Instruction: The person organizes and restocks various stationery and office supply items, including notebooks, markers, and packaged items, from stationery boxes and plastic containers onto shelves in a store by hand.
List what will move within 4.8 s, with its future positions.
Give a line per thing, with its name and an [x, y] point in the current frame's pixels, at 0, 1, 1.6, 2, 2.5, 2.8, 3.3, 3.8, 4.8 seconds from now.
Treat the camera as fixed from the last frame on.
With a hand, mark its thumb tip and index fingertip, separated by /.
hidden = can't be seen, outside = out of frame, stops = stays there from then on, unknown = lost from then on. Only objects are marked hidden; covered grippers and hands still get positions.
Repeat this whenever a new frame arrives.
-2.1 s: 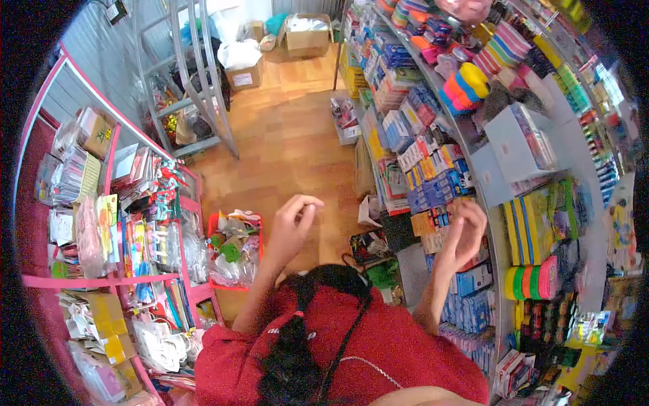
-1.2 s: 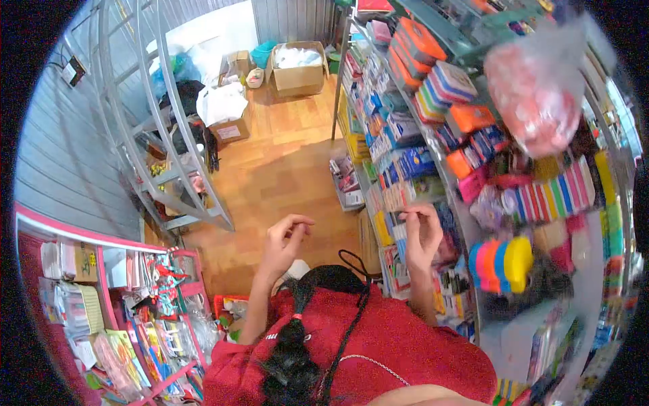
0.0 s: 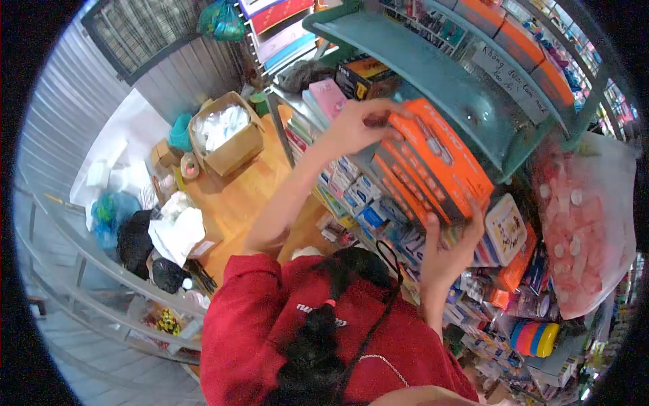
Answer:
large orange Flexio box: [444, 154] [369, 19] [351, 10] [347, 5] stops
large orange Flexio box: [418, 178] [418, 178] [418, 178] [418, 178] [418, 178] [418, 178] [430, 171] [420, 175] [392, 21]
left hand: [397, 139]/[409, 115] [335, 38]/[331, 20] [335, 38]/[341, 15] [336, 29]/[337, 9] [334, 27]/[323, 9] [351, 55]/[347, 32] [392, 158]/[420, 121] [378, 170]/[401, 139] [376, 35]/[361, 8]
right hand: [436, 217]/[473, 200] [408, 23]/[436, 27] outside outside [368, 0]/outside [377, 35]/[409, 13] [446, 187]/[463, 168] [429, 208]/[439, 175] [445, 39]/[415, 14]

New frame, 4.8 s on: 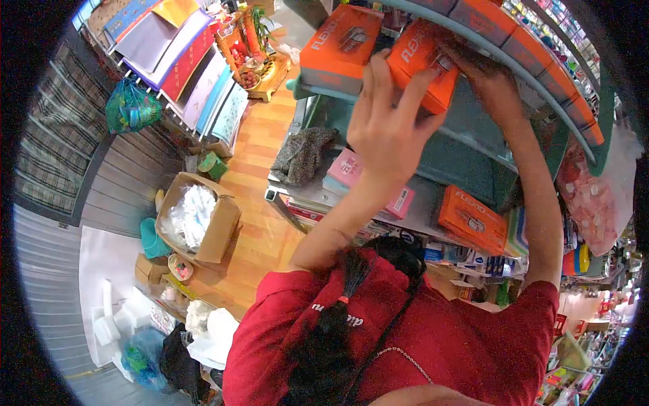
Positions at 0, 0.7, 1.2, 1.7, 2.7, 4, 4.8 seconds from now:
large orange Flexio box: [424, 63] [400, 59] [397, 57] [390, 65] [398, 54] stops
large orange Flexio box: [474, 218] [474, 218] [474, 218] [474, 220] [477, 243] [470, 88] [452, 78]
left hand: [440, 107]/[423, 72] [421, 118]/[430, 79] [419, 115]/[428, 84] [429, 118]/[432, 88] [451, 171]/[470, 131] [485, 143]/[496, 120] [457, 121]/[466, 102]
right hand: [473, 70]/[442, 46] [440, 65]/[418, 45] [435, 61]/[411, 35] [488, 230]/[493, 193] [496, 261]/[484, 236] [506, 107]/[490, 87] [478, 96]/[472, 77]

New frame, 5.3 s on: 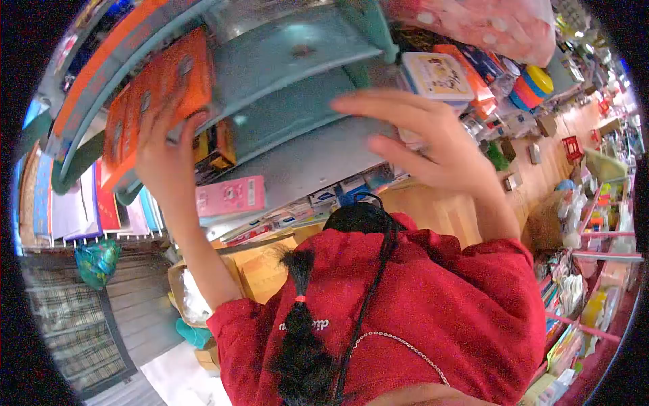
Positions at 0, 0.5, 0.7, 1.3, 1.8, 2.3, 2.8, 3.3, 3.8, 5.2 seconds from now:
small orange box: [471, 77] [469, 76] [467, 74] [490, 101] [454, 94] [241, 53] [225, 61] [233, 60] stops
left hand: [192, 115]/[176, 90] [196, 111]/[178, 93] [195, 110]/[175, 92] [196, 115]/[180, 91] [200, 119]/[180, 91] [200, 118]/[179, 95] [199, 117]/[180, 95] [236, 101]/[217, 72] [239, 91]/[230, 71] [228, 90]/[226, 72]
right hand: [375, 147]/[347, 104] [476, 108]/[481, 78] [479, 106]/[477, 81] [511, 131]/[509, 111] [498, 139]/[497, 110] [272, 72]/[242, 47] [237, 92]/[219, 66] [345, 165]/[318, 117] [503, 125]/[507, 108] [483, 88]/[504, 70]

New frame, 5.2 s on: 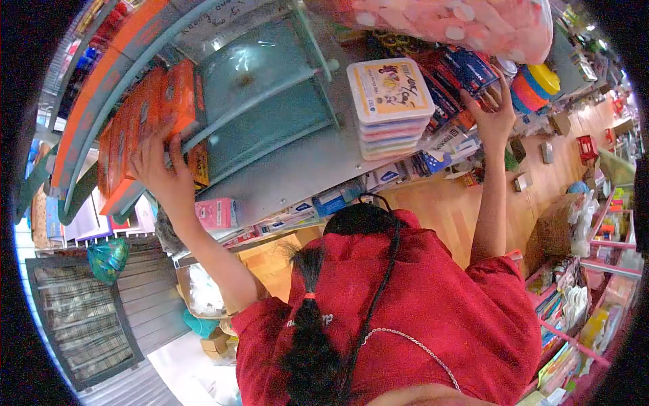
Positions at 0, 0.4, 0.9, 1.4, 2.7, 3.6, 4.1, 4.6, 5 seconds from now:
small orange box: [458, 108] [458, 108] [458, 108] [458, 108] [464, 95] [471, 94] [494, 115] [464, 140] [334, 126]
stack of blue and red battery boxes: [469, 71] [493, 91] [438, 177] [294, 162] [297, 157] stops
left hand: [174, 137]/[170, 121] [177, 135]/[172, 120] [175, 135]/[170, 121] [178, 134]/[173, 118] [180, 131]/[168, 117] [472, 127]/[472, 102] [505, 168]/[511, 135] [483, 223]/[494, 181] [409, 247]/[411, 182]
right hand: [465, 92]/[492, 68] [485, 114]/[522, 98] [432, 216]/[486, 162] [308, 195]/[317, 144] [465, 129]/[474, 100] [487, 129]/[480, 108] [517, 159]/[516, 141] [512, 190]/[510, 179] [455, 190]/[448, 168]

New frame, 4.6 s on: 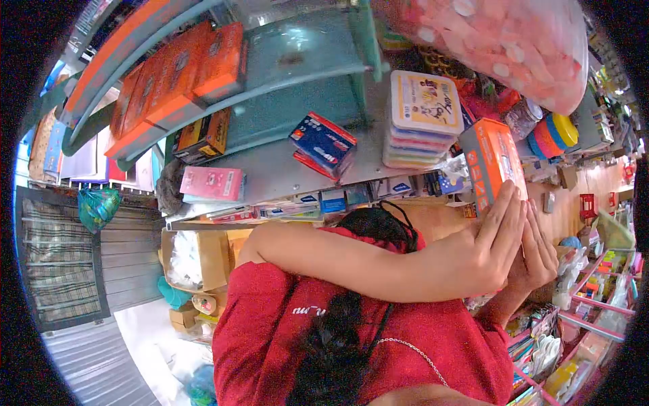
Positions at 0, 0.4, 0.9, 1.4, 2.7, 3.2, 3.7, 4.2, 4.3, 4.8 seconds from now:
small orange box: [494, 165] [420, 119] [261, 36] [251, 39] [258, 48] stops
yellow and black CON O battery box: [203, 135] [203, 135] [203, 135] [203, 135] [205, 132] [200, 139] [203, 155] [210, 193] [202, 194] [253, 203]
left hand: [491, 246]/[509, 209] [435, 248]/[454, 187] [261, 80]/[263, 41] [234, 72]/[249, 37] [216, 143]/[173, 141] [203, 145]/[174, 138] [204, 182]/[171, 159] [172, 254]/[157, 188] [148, 256]/[149, 174] [163, 268]/[197, 156]
right hand: [521, 221]/[521, 211] [484, 205]/[483, 184] [304, 66]/[275, 41] [275, 73]/[262, 46] [256, 85]/[256, 31] [272, 89]/[268, 45] [270, 88]/[270, 45] [245, 161]/[215, 111] [234, 194]/[197, 131] [300, 239]/[293, 187]

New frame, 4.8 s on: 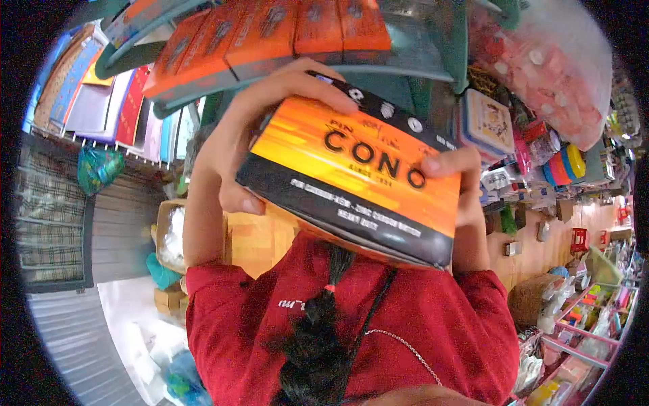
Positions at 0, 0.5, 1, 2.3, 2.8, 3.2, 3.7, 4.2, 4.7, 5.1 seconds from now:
yellow and black CON O battery box: [352, 173] [458, 58] [436, 33] [417, 29] [417, 39] [424, 40] [424, 40] [424, 40] hidden hidden
left hand: [255, 227]/[342, 102] [351, 47]/[354, 18] [346, 49]/[348, 24] [338, 48]/[345, 26] [346, 49]/[352, 27] [315, 120]/[327, 110] [473, 255]/[480, 249] [560, 296]/[564, 296] [603, 248]/[602, 250] [604, 220]/[607, 207]
right hand: [398, 215]/[413, 163] [460, 115]/[504, 82] [426, 73]/[461, 41] [431, 58]/[437, 17] [432, 64]/[438, 17] [461, 160]/[473, 139] [502, 288]/[509, 277] [529, 330]/[532, 324] [580, 278]/[581, 273] [594, 249]/[594, 245]

